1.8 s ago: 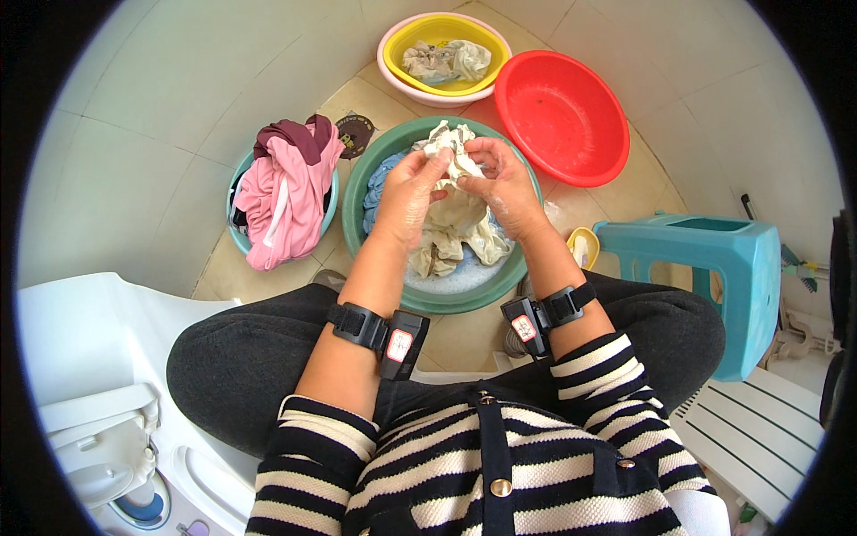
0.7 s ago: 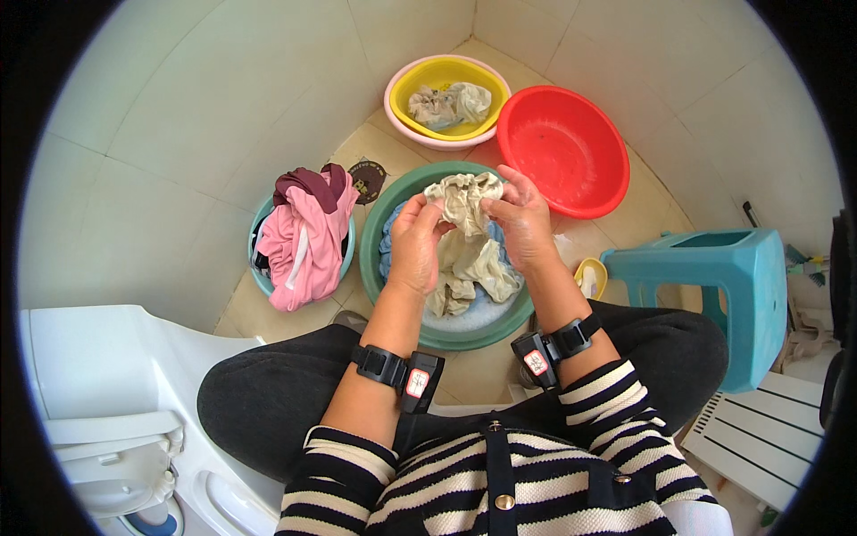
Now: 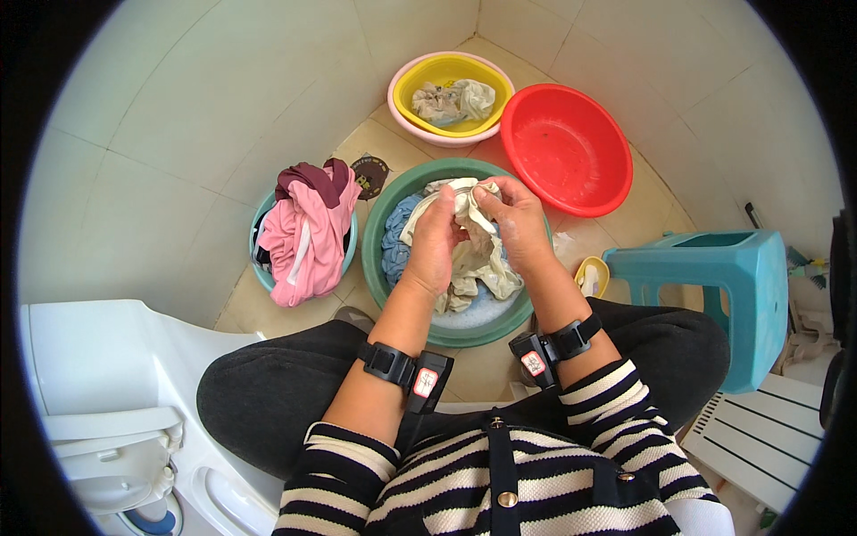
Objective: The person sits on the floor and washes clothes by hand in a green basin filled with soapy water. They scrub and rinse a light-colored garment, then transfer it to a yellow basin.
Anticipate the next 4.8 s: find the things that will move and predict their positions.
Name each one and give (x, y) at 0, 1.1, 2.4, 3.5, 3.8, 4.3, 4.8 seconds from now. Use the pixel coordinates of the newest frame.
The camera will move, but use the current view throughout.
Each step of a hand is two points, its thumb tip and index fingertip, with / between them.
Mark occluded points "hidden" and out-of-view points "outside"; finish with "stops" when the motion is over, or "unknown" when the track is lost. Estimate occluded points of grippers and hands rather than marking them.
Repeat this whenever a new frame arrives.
cream-colored garment: (473, 245) (458, 245) (460, 239) (441, 231) (457, 213) (459, 218) (468, 243)
left hand: (459, 194)/(472, 188) (417, 187)/(430, 187) (414, 180)/(443, 178) (472, 215)/(490, 220) (446, 216)/(466, 219) (462, 222)/(473, 228) (442, 200)/(471, 198)
right hand: (475, 191)/(476, 186) (448, 217)/(469, 195) (481, 191)/(466, 174) (478, 180)/(481, 203) (436, 228)/(446, 232) (430, 231)/(441, 242) (503, 182)/(489, 209)

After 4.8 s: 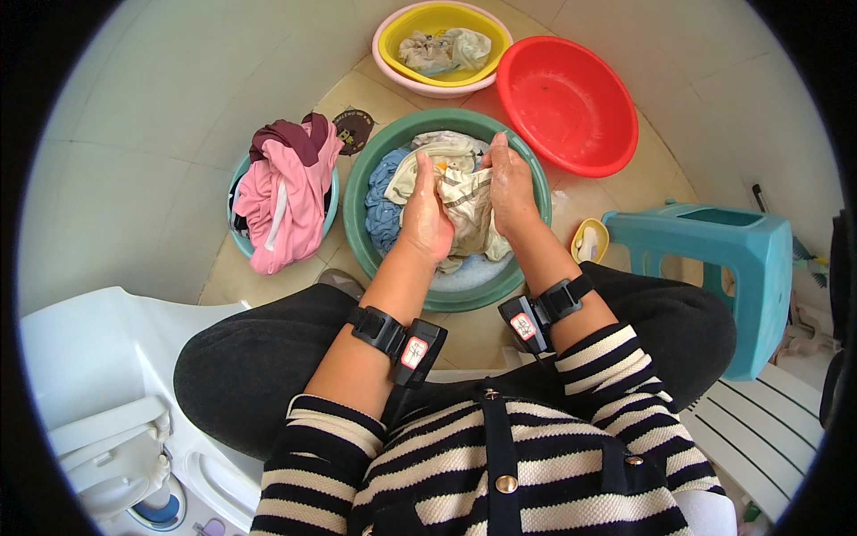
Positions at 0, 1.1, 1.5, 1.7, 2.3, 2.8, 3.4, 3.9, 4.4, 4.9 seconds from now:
cream-colored garment: (459, 201) (431, 183) (451, 179) (430, 187) (432, 184) (429, 181) (423, 177) (457, 196) (464, 199) (457, 201)
left hand: (430, 154)/(463, 151) (457, 181)/(470, 183) (447, 185)/(462, 190) (460, 186)/(475, 189) (459, 186)/(474, 187) (455, 183)/(472, 188) (453, 181)/(465, 188) (443, 163)/(468, 162) (442, 163)/(455, 158) (430, 163)/(444, 153)
right hand: (499, 135)/(484, 164) (457, 157)/(460, 172) (418, 191)/(426, 194) (473, 152)/(477, 171) (470, 149)/(475, 167) (455, 152)/(466, 172) (434, 168)/(450, 184) (500, 142)/(488, 169) (509, 134)/(493, 154) (477, 154)/(472, 149)

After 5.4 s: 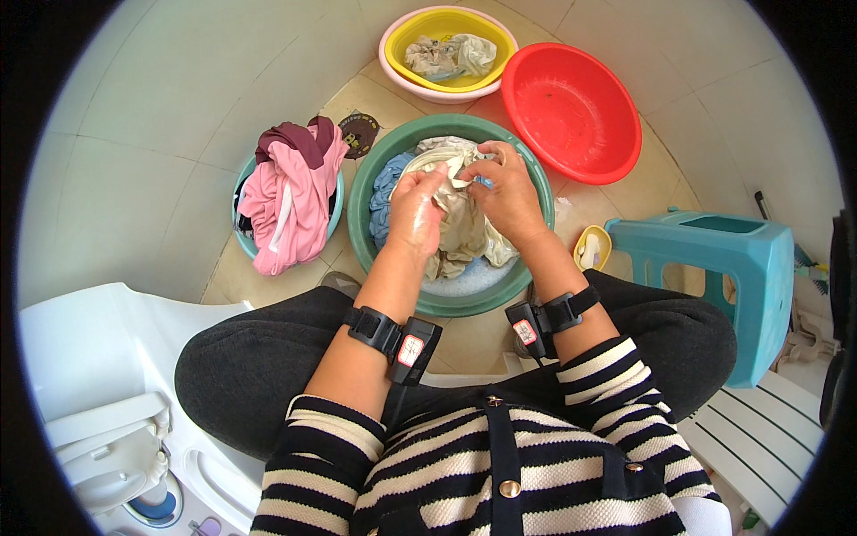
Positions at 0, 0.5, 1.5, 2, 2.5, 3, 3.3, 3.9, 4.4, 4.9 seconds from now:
cream-colored garment: (459, 214) (458, 215) (463, 216) (449, 170) (427, 178) (431, 179) (436, 173) (451, 182) stops
left hand: (439, 169)/(440, 164) (440, 173)/(433, 159) (434, 154)/(453, 154) (413, 152)/(438, 166) (433, 164)/(462, 183) (440, 170)/(461, 184) (443, 173)/(462, 179) (428, 173)/(444, 189) (427, 169)/(444, 180) (431, 169)/(450, 181)
right hand: (473, 187)/(465, 178) (478, 173)/(480, 169) (466, 166)/(474, 171) (444, 170)/(454, 170) (442, 184)/(449, 189) (440, 182)/(450, 196) (435, 184)/(444, 204) (423, 191)/(436, 214) (421, 194)/(436, 217) (427, 188)/(448, 208)

